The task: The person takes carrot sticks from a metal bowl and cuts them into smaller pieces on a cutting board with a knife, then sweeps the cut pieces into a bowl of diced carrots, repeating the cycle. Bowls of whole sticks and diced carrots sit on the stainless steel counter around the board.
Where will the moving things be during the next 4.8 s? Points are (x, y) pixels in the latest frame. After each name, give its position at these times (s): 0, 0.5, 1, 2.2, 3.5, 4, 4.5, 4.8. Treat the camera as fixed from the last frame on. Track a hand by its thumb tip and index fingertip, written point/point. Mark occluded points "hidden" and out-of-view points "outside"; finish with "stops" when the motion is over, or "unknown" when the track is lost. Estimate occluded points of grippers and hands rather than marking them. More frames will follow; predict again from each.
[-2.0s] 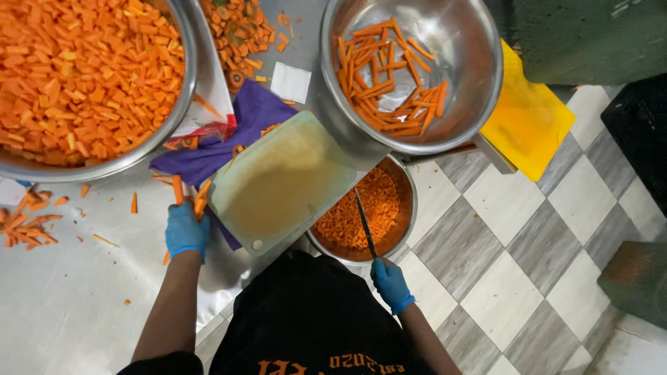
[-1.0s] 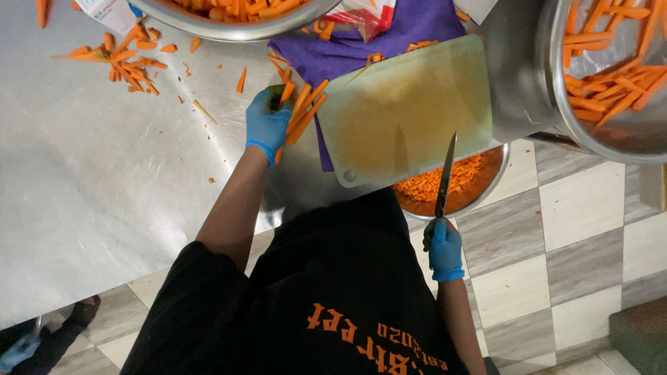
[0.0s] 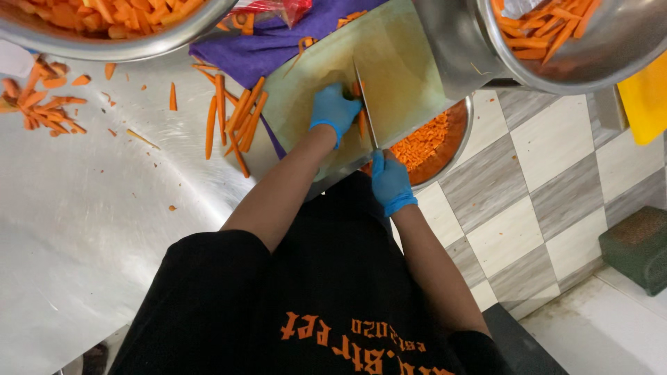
kitchen knife: (366, 109) (390, 115) (379, 114) (394, 106) (361, 122) (353, 119) (348, 128) (350, 129)
carrot stick: (361, 110) (361, 131) (353, 128) (393, 102) stops
carrot stick: hidden hidden hidden (277, 92) (333, 120) (347, 123) (343, 129) (344, 130)
left hand: (363, 98)/(351, 92) (373, 88)/(390, 65) (344, 97)/(357, 66) (279, 109)/(276, 100) (331, 115)/(327, 112) (346, 113)/(334, 111) (342, 115)/(333, 102) (344, 116)/(336, 104)
right hand: (377, 150)/(376, 153) (384, 145)/(386, 141) (379, 123)/(384, 131) (398, 131)/(384, 156) (371, 157)/(366, 174) (365, 161)/(363, 175) (368, 168)/(369, 183) (364, 173)/(364, 185)

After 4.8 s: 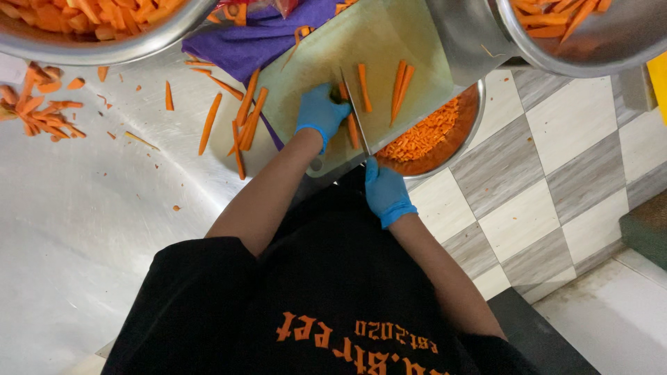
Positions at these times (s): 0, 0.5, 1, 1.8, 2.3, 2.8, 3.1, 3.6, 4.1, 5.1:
kitchen knife: (356, 117) (359, 117) (351, 108) (355, 122) (358, 109) (360, 104) (353, 106) (346, 105) (340, 112) (348, 105)
carrot stick: (350, 118) (353, 120) (349, 118) (351, 113) (356, 103) stops
carrot stick: hidden hidden hidden hidden (215, 107) (311, 94) (329, 93) (331, 102) (330, 105) (325, 106)
left hand: (349, 105)/(341, 92) (352, 106)/(344, 92) (351, 106)/(342, 95) (344, 106)/(345, 54) (231, 105)/(218, 95) (312, 116)/(296, 85) (347, 118)/(318, 98) (338, 123)/(328, 114) (332, 124)/(330, 114) (307, 104)/(296, 94)
right hand: (371, 161)/(372, 173) (376, 156)/(380, 172) (366, 145)/(370, 166) (365, 147)/(373, 162) (377, 149)/(379, 172) (376, 144)/(378, 159) (369, 153)/(365, 155) (363, 154)/(360, 167) (360, 157)/(360, 169) (372, 129)/(359, 152)

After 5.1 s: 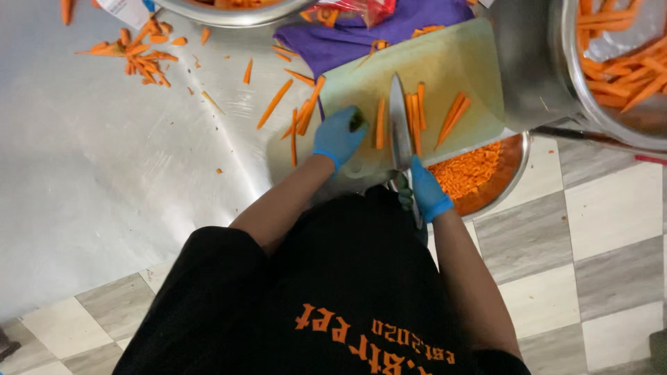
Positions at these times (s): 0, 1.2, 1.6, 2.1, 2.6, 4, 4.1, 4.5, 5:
kitchen knife: (400, 130) (418, 143) (476, 139) (470, 146) (445, 158) (484, 142) (492, 136) (479, 114) (476, 135)
bunch of carrot sticks: (300, 115) (300, 115) (299, 116) (311, 115) (433, 105) (439, 121) stops
carrot stick: (380, 124) (384, 111) (383, 115) (383, 115) hidden hidden hidden hidden hidden
left hand: (365, 118)/(358, 107) (388, 135)/(378, 120) (308, 138)/(272, 98) (314, 126)/(308, 118) (443, 129)/(413, 79) (438, 154)/(450, 101) (437, 145)/(454, 96) (422, 146)/(446, 96) (422, 157)/(454, 110)
right hand: (416, 158)/(399, 176) (426, 180)/(416, 201) (471, 174)/(451, 194) (463, 183)/(445, 201) (439, 189)/(427, 206) (447, 164)/(449, 177) (450, 156)/(459, 165) (435, 133)/(435, 136) (453, 167)/(455, 175)

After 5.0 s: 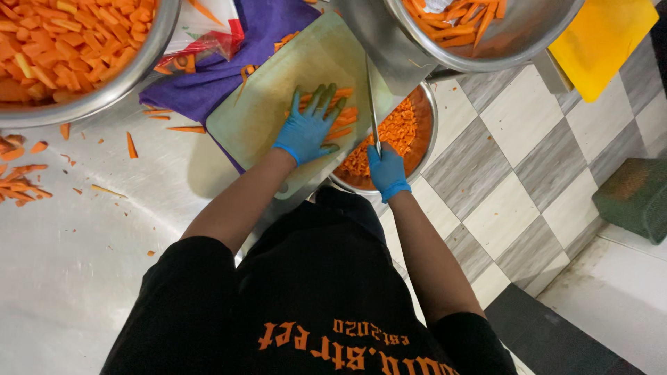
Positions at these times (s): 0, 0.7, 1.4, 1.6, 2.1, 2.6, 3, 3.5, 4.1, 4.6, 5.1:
kitchen knife: (373, 109) (354, 112) (352, 105) (338, 107) (334, 97) (327, 108) (321, 104) (310, 99) (304, 126) (400, 161) (440, 218)
bunch of carrot sticks: (333, 112) (322, 113) (330, 114) (332, 119) (336, 123) (336, 125) (331, 122) (326, 121) (324, 123) (350, 107) hidden
left hand: (337, 148)/(342, 97) (311, 132)/(306, 117) (330, 144)/(314, 92) (334, 141)/(324, 96) (337, 144)/(327, 105) (334, 150)/(317, 111) (324, 152)/(303, 107) (316, 153)/(290, 109) (312, 159)/(303, 95) (338, 152)/(354, 94) (392, 95)/(374, 56)
right hand: (367, 146)/(373, 151) (355, 151)/(359, 153) (363, 149)/(361, 158) (356, 146)/(357, 157) (344, 129)/(346, 145) (339, 143)/(345, 160) (340, 143)/(345, 160) (328, 134)/(334, 149) (317, 156)/(325, 170) (404, 196)/(392, 215) (434, 242)/(411, 254)

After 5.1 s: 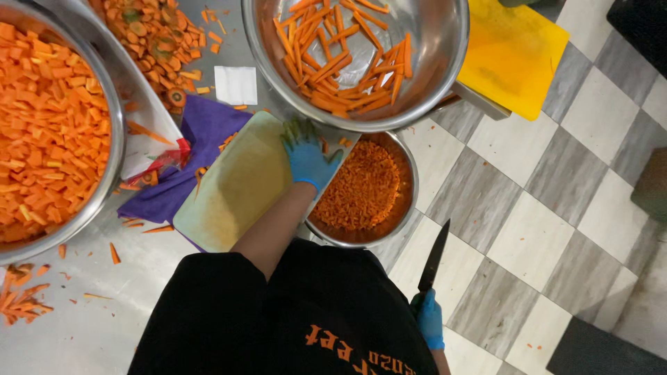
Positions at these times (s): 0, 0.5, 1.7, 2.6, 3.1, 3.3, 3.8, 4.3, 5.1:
kitchen knife: (432, 260) (452, 258) (447, 276) (328, 179) (312, 179) (320, 175) (282, 227) (265, 244) (268, 245)
bunch of carrot sticks: (360, 96) (358, 98) (373, 87) (278, 191) (267, 195) (275, 191) (256, 201) stops
left hand: (345, 158)/(323, 131) (346, 111)/(357, 103) (375, 102)/(364, 83) (282, 223)/(258, 186) (272, 215)/(262, 198) (283, 205)/(273, 196) (247, 234)/(240, 233) (237, 233)/(229, 234) (242, 234)/(238, 230)
right hand: (432, 287)/(413, 304) (448, 285)/(429, 298) (440, 302)/(426, 314) (346, 211)/(350, 223) (330, 209)/(337, 218) (336, 209)/(339, 224) (314, 252)/(322, 258) (296, 263)/(305, 270) (289, 262)/(312, 271)

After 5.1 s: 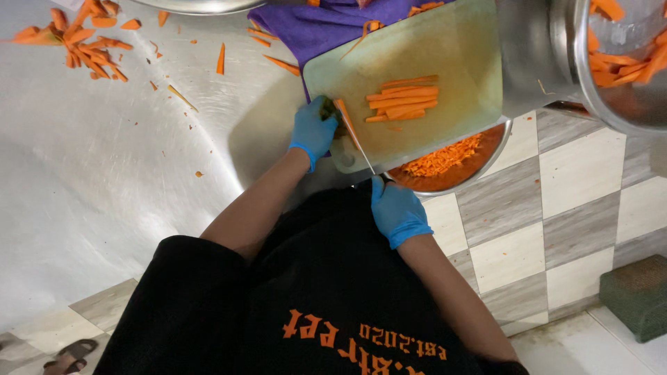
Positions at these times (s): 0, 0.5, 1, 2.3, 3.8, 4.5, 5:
kitchen knife: (360, 146) (356, 140) (350, 143) (430, 168) (344, 131) (332, 130) (328, 120)
carrot stick: (346, 123) (347, 121) (351, 130) (414, 74) (396, 73) stops
carrot stick: hidden hidden hidden hidden (336, 129) (333, 134) (326, 118)
left hand: (335, 115)/(332, 107) (332, 113)/(329, 100) (337, 133)/(357, 80) (402, 79)/(408, 58) (332, 110)/(326, 106) (329, 121)/(325, 112) (320, 108)/(321, 111)
right hand: (375, 177)/(383, 196) (373, 176)/(384, 193) (365, 177)/(372, 195) (426, 211)/(410, 222) (367, 170)/(364, 190) (347, 172)/(348, 177) (342, 158)/(342, 141)

